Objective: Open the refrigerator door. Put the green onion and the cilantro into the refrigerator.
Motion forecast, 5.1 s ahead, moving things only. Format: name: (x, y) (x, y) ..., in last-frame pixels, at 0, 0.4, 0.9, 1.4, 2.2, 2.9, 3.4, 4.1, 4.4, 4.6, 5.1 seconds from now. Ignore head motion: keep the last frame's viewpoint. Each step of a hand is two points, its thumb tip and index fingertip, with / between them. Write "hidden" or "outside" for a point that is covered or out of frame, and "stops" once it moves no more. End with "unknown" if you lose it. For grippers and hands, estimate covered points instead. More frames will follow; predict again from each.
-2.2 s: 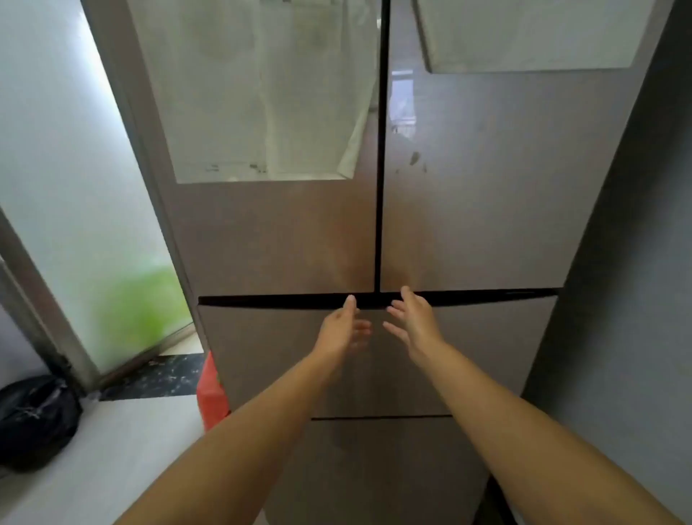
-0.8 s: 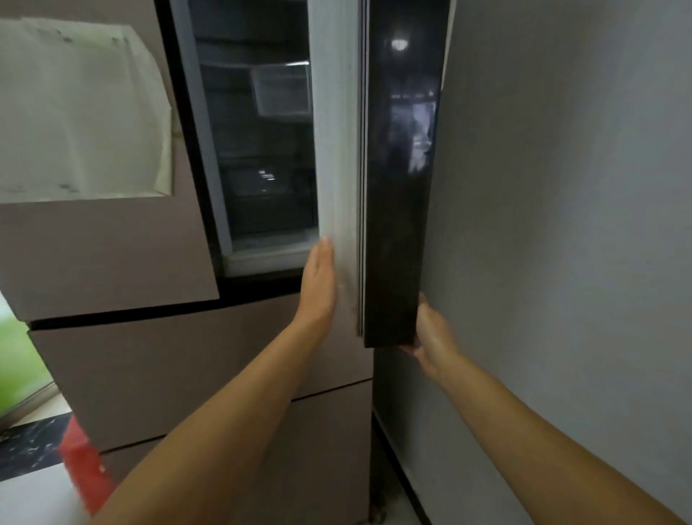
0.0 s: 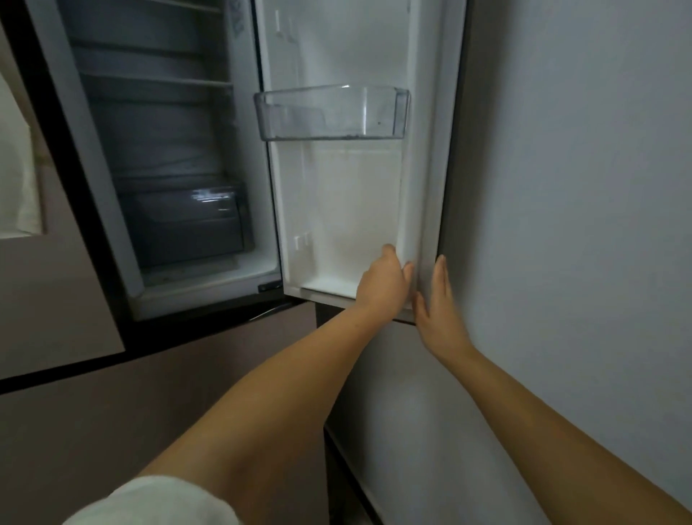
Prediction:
right upper refrigerator door: (357, 146) (274, 215) (274, 215) (274, 215) hidden hidden hidden hidden hidden hidden hidden
left upper refrigerator door: (38, 217) (38, 217) outside outside hidden hidden outside hidden hidden hidden hidden
left hand: (409, 260)/(394, 256) (174, 326)/(194, 334) (18, 341)/(75, 344) outside unknown
right hand: (413, 290)/(439, 256) (247, 350)/(242, 342) (106, 309)/(112, 294) outside outside outside unknown

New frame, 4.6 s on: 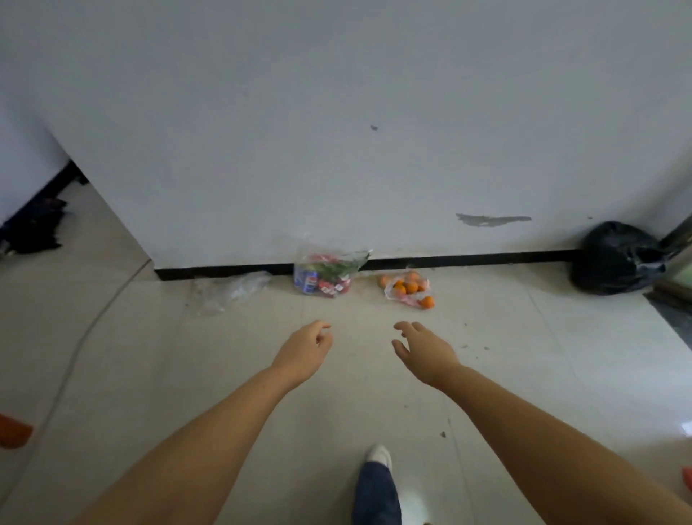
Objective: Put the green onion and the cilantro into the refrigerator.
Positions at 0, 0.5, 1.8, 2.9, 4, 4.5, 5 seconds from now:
clear plastic grocery bag with red print: (328, 273) (328, 273) (328, 264) (324, 270) (325, 263) stops
left hand: (328, 332)/(330, 327) (319, 220)/(320, 222) (317, 273)/(316, 275) (304, 270)/(302, 263) (307, 252)/(310, 252) (320, 252)/(323, 266) (312, 251)/(313, 250)
right hand: (392, 338)/(394, 323) (364, 225)/(365, 222) (334, 273)/(328, 274) (325, 260)/(325, 264) (327, 255)/(327, 256) (329, 250)/(332, 253) (329, 254)/(325, 256)

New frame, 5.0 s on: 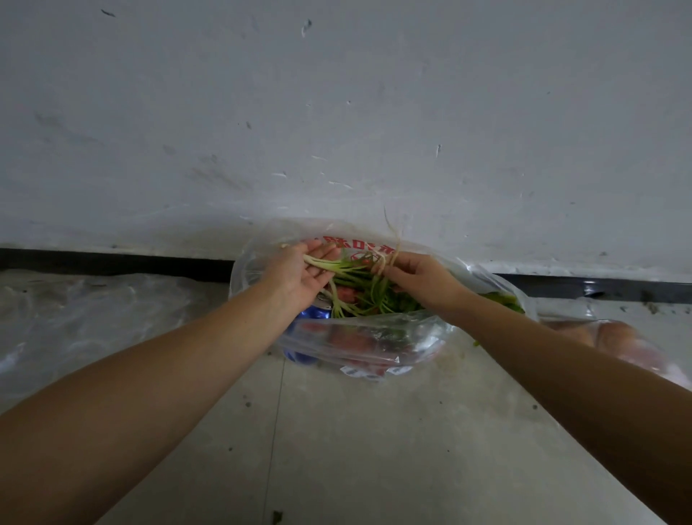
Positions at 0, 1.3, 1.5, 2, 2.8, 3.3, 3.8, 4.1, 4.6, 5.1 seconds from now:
bunch of thin green onions: (351, 271) (361, 293) (367, 295) (370, 305) (376, 293) hidden hidden hidden hidden hidden
bunch of leafy cilantro with roots: (398, 292) (410, 310) (410, 310) (417, 310) (422, 301) hidden hidden hidden hidden hidden
left hand: (319, 246)/(327, 242) (345, 294)/(341, 299) (353, 301)/(343, 300) (351, 296)/(344, 298) (350, 279)/(357, 291) unknown
right hand: (381, 265)/(369, 272) (379, 270)/(371, 275) (380, 273)/(369, 249) (394, 270)/(375, 261) (413, 243)/(399, 249) outside unknown

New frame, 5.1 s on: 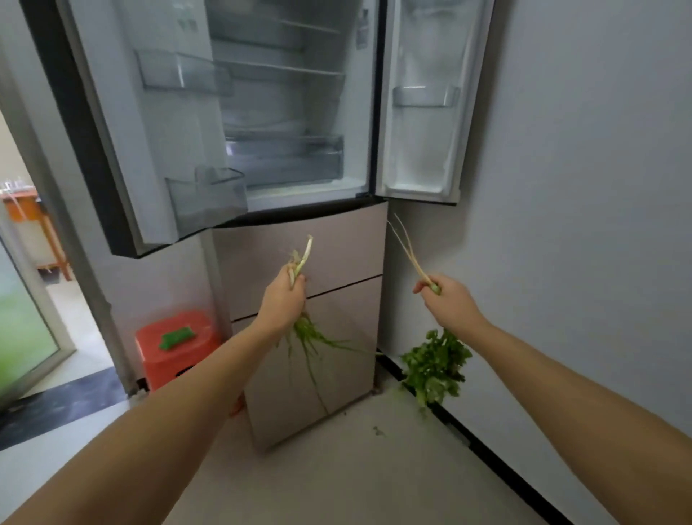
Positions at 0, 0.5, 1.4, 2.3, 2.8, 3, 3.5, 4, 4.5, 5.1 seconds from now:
bunch of thin green onions: (301, 319) (286, 198) (265, 138) (256, 140) (256, 106) (257, 99) (243, 128) (253, 131) (253, 131) hidden
bunch of leafy cilantro with roots: (438, 357) (393, 204) (311, 121) (255, 126) (258, 124) (258, 124) (258, 124) (258, 124) (258, 124) hidden
left hand: (302, 274)/(308, 273) (296, 156)/(300, 163) (254, 115)/(259, 114) (243, 118)/(246, 119) (233, 76)/(238, 87) (238, 89)/(244, 96) (234, 125)/(218, 127) (232, 108)/(222, 108) (274, 171)/(272, 173) (132, 471)/(121, 484)
right hand: (425, 287)/(414, 292) (369, 154)/(366, 160) (280, 95)/(279, 94) (229, 122)/(225, 122) (246, 107)/(246, 112) (258, 105)/(259, 108) (250, 132)/(245, 127) (262, 110)/(260, 108) (265, 157)/(257, 155) (153, 433)/(132, 442)

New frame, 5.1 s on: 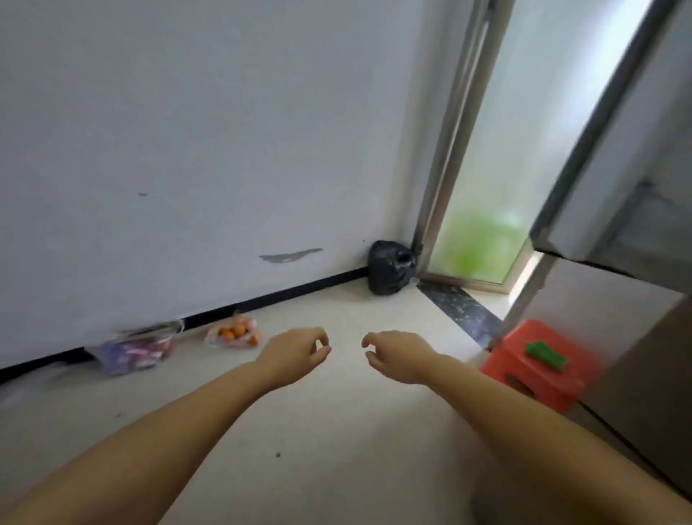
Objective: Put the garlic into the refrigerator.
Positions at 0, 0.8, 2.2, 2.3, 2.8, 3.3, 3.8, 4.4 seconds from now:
clear plastic grocery bag with red print: (135, 350) (135, 350) (133, 344) (130, 345) (127, 342) (126, 346) stops
bunch of long green garlic stalks: (149, 330) (149, 330) (149, 330) (149, 330) (139, 323) (132, 328) (133, 329) (139, 331)
left hand: (332, 344)/(330, 343) (72, 308)/(73, 316) (110, 344)/(113, 346) (103, 346)/(106, 348) (102, 332)/(106, 328) (93, 346)/(90, 351) (89, 349)/(87, 350) (101, 344)/(97, 349)
right hand: (365, 348)/(362, 338) (134, 287)/(139, 293) (137, 331)/(137, 333) (137, 326)/(138, 327) (124, 337)/(121, 338) (112, 343)/(110, 346) stops

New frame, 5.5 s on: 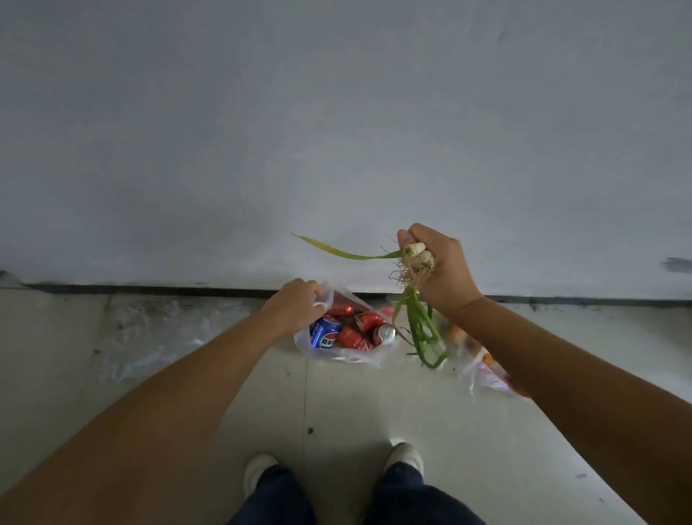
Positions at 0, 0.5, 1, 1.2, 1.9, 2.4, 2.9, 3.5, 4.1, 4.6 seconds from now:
clear plastic grocery bag with red print: (348, 327) (435, 493) hidden hidden hidden hidden hidden hidden hidden hidden
left hand: (324, 304)/(320, 298) outside/(691, 289) unknown
right hand: (404, 249)/(420, 259) outside unknown

